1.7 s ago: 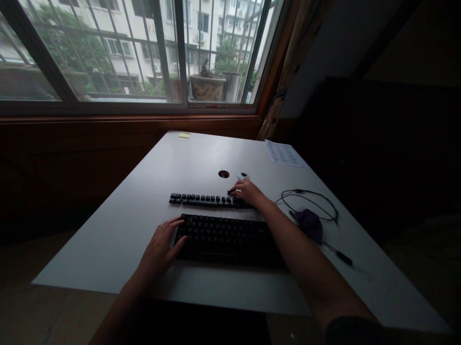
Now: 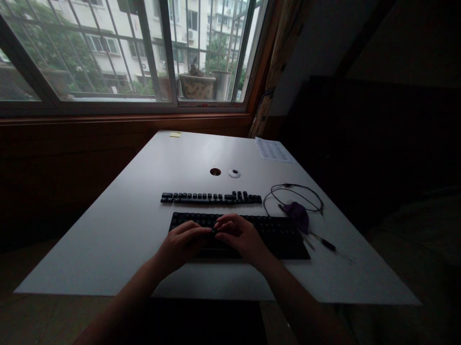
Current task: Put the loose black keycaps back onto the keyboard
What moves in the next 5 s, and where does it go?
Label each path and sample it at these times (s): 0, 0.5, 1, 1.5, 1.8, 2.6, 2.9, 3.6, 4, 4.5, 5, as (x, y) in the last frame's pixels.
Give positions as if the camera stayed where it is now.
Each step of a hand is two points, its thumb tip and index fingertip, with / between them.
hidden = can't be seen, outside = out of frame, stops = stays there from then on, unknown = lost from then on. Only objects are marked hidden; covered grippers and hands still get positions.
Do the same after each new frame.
left hand: (204, 239)/(212, 231) (204, 240)/(207, 235) (204, 240)/(206, 236) (207, 248)/(211, 242) (208, 251)/(214, 246) (178, 235)/(183, 224) (179, 234)/(182, 223) (177, 231)/(179, 219) stops
right hand: (216, 238)/(218, 224) (216, 241)/(217, 229) (216, 237)/(217, 234) (219, 248)/(216, 241) (247, 250)/(244, 244) (259, 240)/(254, 235) (260, 239)/(254, 234) (256, 256)/(248, 240) (255, 257)/(249, 240) (256, 258)/(252, 238) (258, 259)/(252, 242)

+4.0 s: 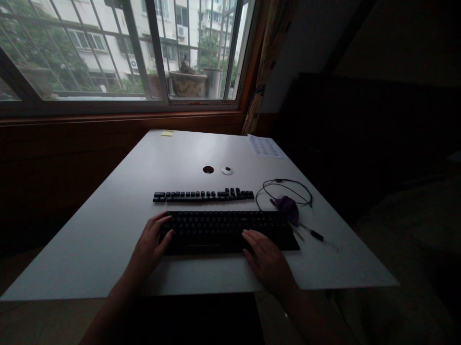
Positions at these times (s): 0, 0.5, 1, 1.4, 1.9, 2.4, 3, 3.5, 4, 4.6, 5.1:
right hand: (248, 251)/(241, 234) (248, 252)/(244, 233) (250, 252)/(245, 236) (251, 252)/(250, 234) (258, 249)/(252, 233) (252, 254)/(247, 237) (250, 256)/(249, 237) (265, 246)/(276, 230) (264, 246)/(277, 222) (258, 186)/(255, 188) (242, 185)/(240, 185)

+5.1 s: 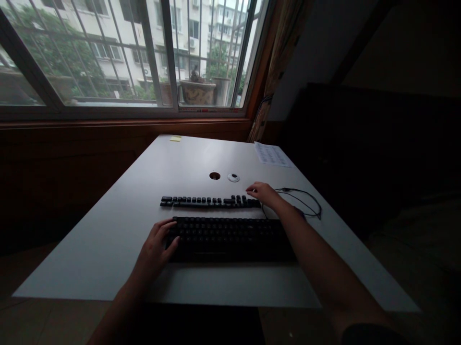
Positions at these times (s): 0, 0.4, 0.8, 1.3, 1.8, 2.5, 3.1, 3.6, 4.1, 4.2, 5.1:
small black keycap: (233, 196) (233, 196) (232, 194) (233, 194) (269, 222) (285, 240) (285, 239) hidden hidden hidden hidden
right hand: (248, 193)/(246, 193) (236, 195)/(235, 194) (233, 193)/(232, 193) (232, 194)/(232, 193) (271, 224)/(268, 223) (288, 242)/(282, 239) (289, 244)/(280, 238) (291, 251)/(286, 234) (290, 255)/(285, 241) (289, 256)/(285, 242) (285, 253)/(280, 242)

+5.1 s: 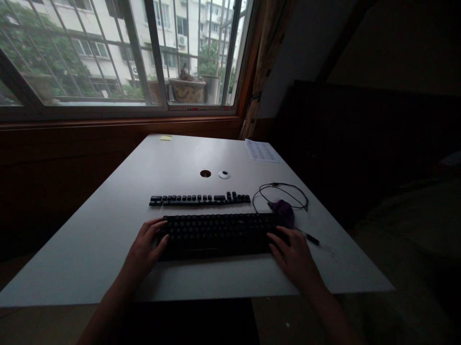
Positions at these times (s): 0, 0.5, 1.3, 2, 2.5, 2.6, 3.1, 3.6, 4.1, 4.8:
small black keycap: (228, 194) (228, 194) (228, 194) (228, 194) (228, 194) (228, 194) (228, 194) (228, 194) (228, 194) (239, 194)
right hand: (273, 245)/(269, 235) (274, 244)/(270, 232) (277, 244)/(271, 230) (279, 246)/(273, 231) (280, 245)/(273, 233) (280, 244)/(273, 234) (242, 197)/(237, 194) (233, 194)/(229, 193) (231, 189)/(229, 187) (241, 195)/(240, 194)

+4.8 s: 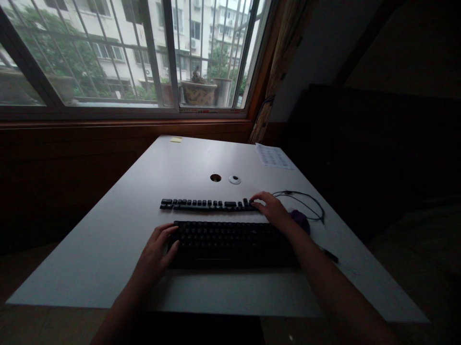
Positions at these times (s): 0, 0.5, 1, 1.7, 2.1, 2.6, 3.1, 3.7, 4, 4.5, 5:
small black keycap: (251, 201) (295, 239) (292, 242) stops
right hand: (254, 202)/(252, 201) (300, 244)/(295, 240) (300, 249)/(291, 247) (300, 251)/(292, 247) (301, 250)/(293, 248) (301, 250)/(293, 247) (300, 251)/(293, 248) (298, 252)/(293, 245) stops

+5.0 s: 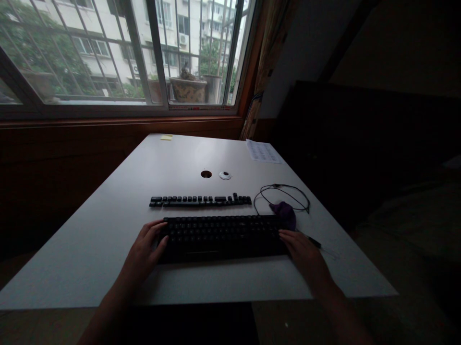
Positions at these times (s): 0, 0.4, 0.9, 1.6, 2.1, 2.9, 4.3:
right hand: (285, 243)/(279, 237) (284, 243)/(277, 237) (283, 247)/(278, 236) (283, 248)/(280, 233) (282, 249)/(281, 233) (283, 253)/(278, 237) (242, 195)/(236, 193)

